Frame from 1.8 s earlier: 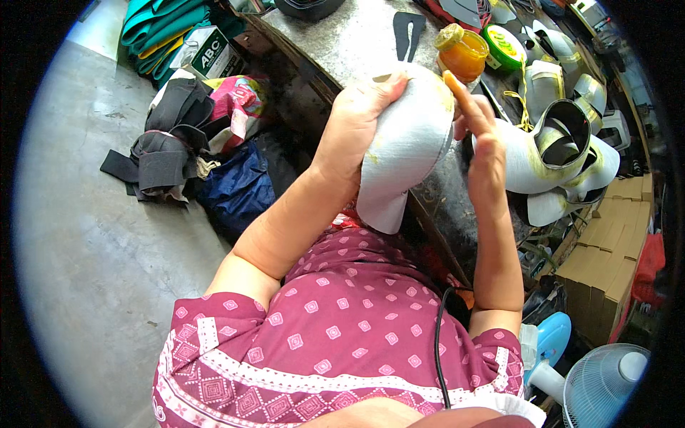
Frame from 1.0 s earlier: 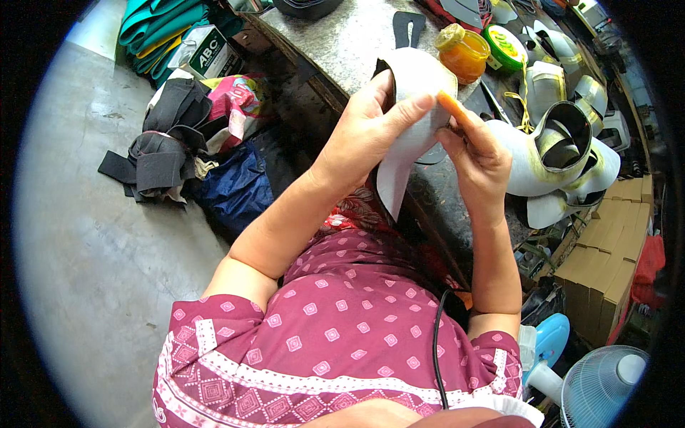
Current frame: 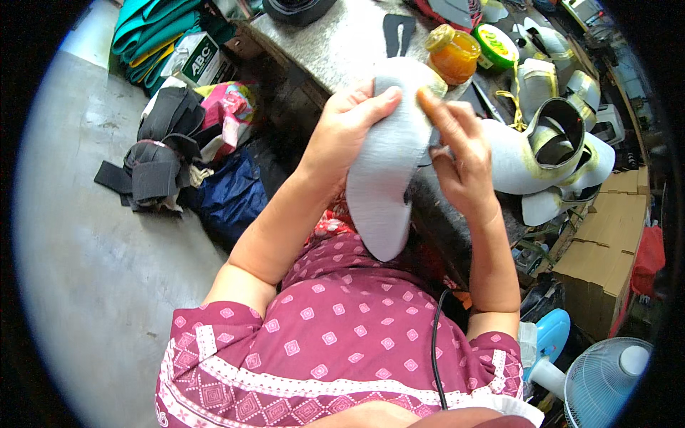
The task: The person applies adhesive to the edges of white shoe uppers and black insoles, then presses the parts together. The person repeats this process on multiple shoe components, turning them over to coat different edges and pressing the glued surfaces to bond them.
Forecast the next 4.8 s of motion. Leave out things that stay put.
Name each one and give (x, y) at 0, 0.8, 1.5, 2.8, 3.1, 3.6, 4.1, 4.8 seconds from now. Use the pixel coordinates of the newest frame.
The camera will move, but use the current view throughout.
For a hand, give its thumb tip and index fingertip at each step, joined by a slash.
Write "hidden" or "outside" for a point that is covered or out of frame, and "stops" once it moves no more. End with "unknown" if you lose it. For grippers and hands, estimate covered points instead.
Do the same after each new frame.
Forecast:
white shoe upper with black lining: (394, 150) (394, 116) (386, 131) (394, 152) (390, 141) (380, 134) (389, 114) (388, 132)
left hand: (395, 95)/(411, 84) (397, 128)/(399, 80) (371, 67)/(391, 56) (385, 75)/(407, 77) (388, 80)/(408, 78) (358, 59)/(379, 57) (367, 81)/(373, 52) (354, 94)/(363, 61)
right hand: (437, 151)/(418, 94) (507, 51)/(483, 33) (445, 121)/(424, 81) (436, 123)/(420, 89) (442, 117)/(413, 89) (415, 169)/(393, 126) (437, 129)/(436, 88) (511, 54)/(484, 35)

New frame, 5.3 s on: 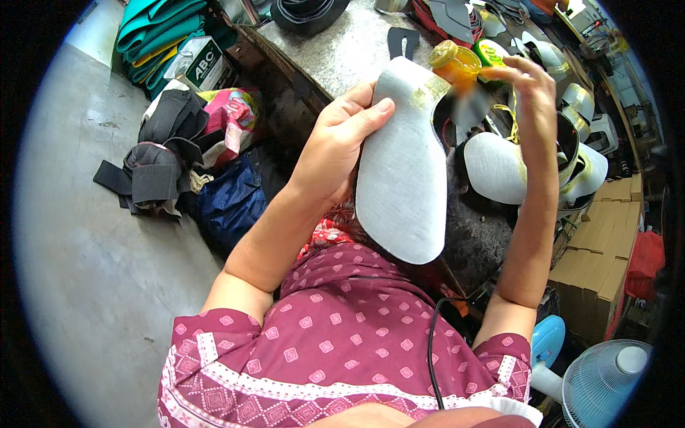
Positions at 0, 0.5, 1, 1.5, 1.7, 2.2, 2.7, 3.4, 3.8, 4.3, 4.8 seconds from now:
white shoe upper with black lining: (405, 155) (411, 160) (391, 153) (401, 114) (404, 114) (401, 123) (394, 118) (388, 119) (398, 133) (410, 108) (363, 98)
left hand: (388, 101)/(409, 90) (390, 95)/(412, 87) (367, 85)/(387, 78) (385, 116)/(394, 94) (380, 105)/(388, 88) (381, 92)/(392, 84) (373, 84)/(386, 76) (367, 76)/(380, 70) (379, 81)/(393, 75) (399, 98)/(413, 91) (351, 91)/(361, 69)
right hand: (517, 74)/(492, 63) (493, 155)/(444, 82) (466, 171)/(423, 133) (414, 152)/(422, 103) (416, 153)/(433, 101) (418, 164)/(440, 99) (430, 184)/(430, 123) (417, 206)/(413, 141) (425, 183)/(419, 109) (440, 165)/(431, 126) (501, 70)/(476, 54)

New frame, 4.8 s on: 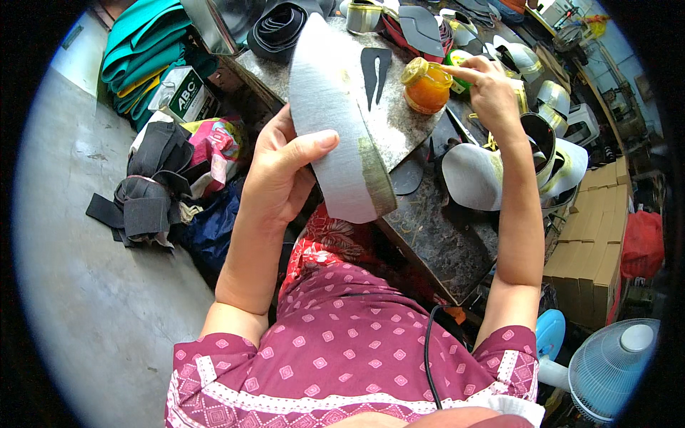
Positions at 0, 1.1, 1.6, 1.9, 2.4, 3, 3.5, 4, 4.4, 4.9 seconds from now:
white shoe upper with black lining: (337, 128) (379, 161) (383, 170) (362, 157) (367, 155) (367, 153) (345, 138) (411, 105) (411, 108) (343, 157)
left hand: (325, 124)/(334, 99) (370, 124)/(390, 114) (369, 120)/(389, 116) (348, 105)/(367, 98) (360, 108)/(378, 102) (356, 103)/(374, 97) (330, 83)/(350, 78) (392, 181)/(398, 144) (339, 123)/(320, 103) (339, 131)/(325, 100)
right hand: (472, 80)/(447, 67) (430, 166)/(398, 93) (433, 177)/(392, 103) (462, 197)/(383, 142) (445, 202)/(390, 136) (399, 220)/(380, 162) (448, 171)/(399, 132) (478, 85)/(516, 37) (496, 109)/(548, 65) (397, 203)/(436, 109)

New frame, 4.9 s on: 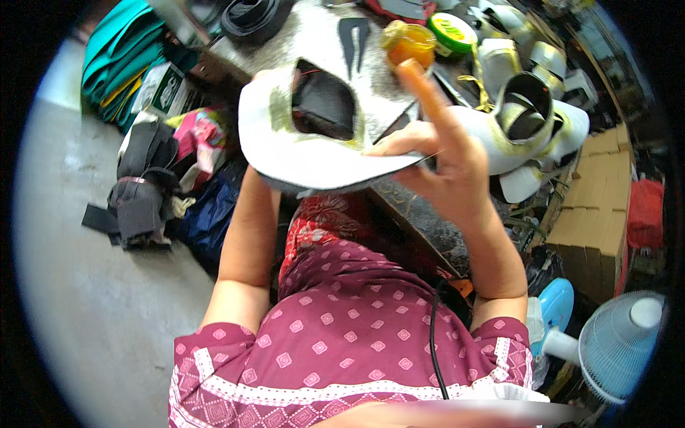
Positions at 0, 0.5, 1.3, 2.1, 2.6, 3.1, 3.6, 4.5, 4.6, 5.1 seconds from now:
white shoe upper with black lining: (321, 128) (316, 127) (348, 138) (360, 149) (358, 141) (343, 170) (337, 190) (316, 197) (316, 195) (295, 176)
blue-handled scissors: (449, 90) (449, 90) (449, 90) (458, 70) (519, 39) (457, 161) (452, 184) (446, 191) (446, 188) (426, 180)
left hand: (317, 103)/(301, 74) (274, 47)/(276, 42) (331, 68)/(340, 60) (339, 72)/(348, 70) (334, 70)/(343, 59) (363, 91)/(367, 85) (381, 121)/(381, 103) (355, 125)/(366, 113) (356, 124)/(366, 112) (317, 95)/(341, 97)
right hand: (382, 171)/(411, 65) (484, 114)/(498, 71) (565, 160)/(605, 156) (464, 87)/(467, 37) unknown

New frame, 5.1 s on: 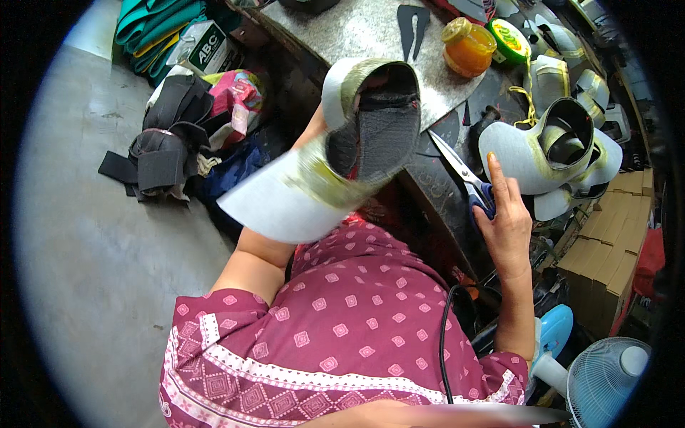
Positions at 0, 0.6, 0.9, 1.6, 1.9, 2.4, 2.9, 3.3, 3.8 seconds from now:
white shoe upper with black lining: (337, 150) (340, 119) (344, 114) (357, 104) (364, 109) (371, 110) (379, 114) (375, 104) (371, 107)
left hand: (374, 74)/(397, 80) (392, 81)/(400, 95) (388, 78)/(394, 68) (408, 66)/(404, 53) (425, 65)/(421, 58) (433, 63)/(429, 54) (443, 86)/(441, 66) (445, 72)/(435, 46) (452, 87)/(446, 49)
right hand: (479, 211)/(495, 154) (513, 59)/(491, 39) (517, 49)/(494, 34) (510, 99)/(487, 71) (472, 138)/(439, 118) (472, 151)/(439, 134) (489, 129)/(461, 100) (468, 152)/(436, 133) (475, 147)/(445, 129)

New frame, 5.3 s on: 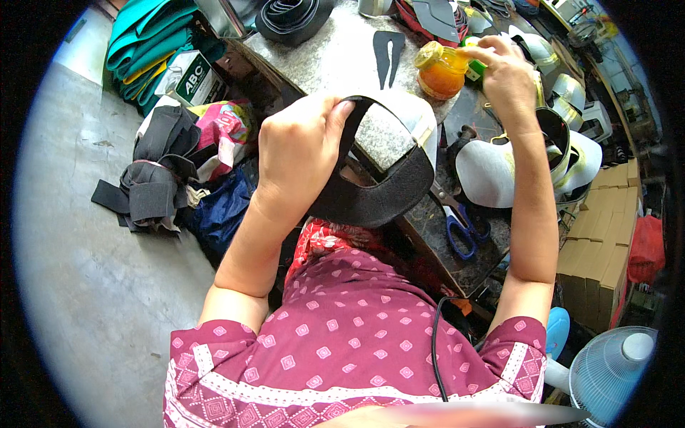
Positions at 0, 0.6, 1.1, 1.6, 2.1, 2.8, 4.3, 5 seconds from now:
white shoe upper with black lining: (375, 160) (369, 158) (390, 170) (390, 184) (392, 165) (396, 182) (373, 162) (382, 166)
left hand: (348, 105)/(342, 104) (366, 91)/(353, 93) (397, 107)/(394, 112) (400, 106)/(410, 114) (386, 93)/(399, 102) (411, 106)/(420, 116) (357, 102)/(363, 92) (371, 89)/(385, 83)
right hand: (485, 66)/(462, 54) (472, 81)/(483, 70) (412, 179)/(406, 123) (420, 184)/(413, 130) (414, 224)/(402, 155) (470, 182)/(424, 123) (493, 66)/(471, 51) (427, 206)/(396, 128)

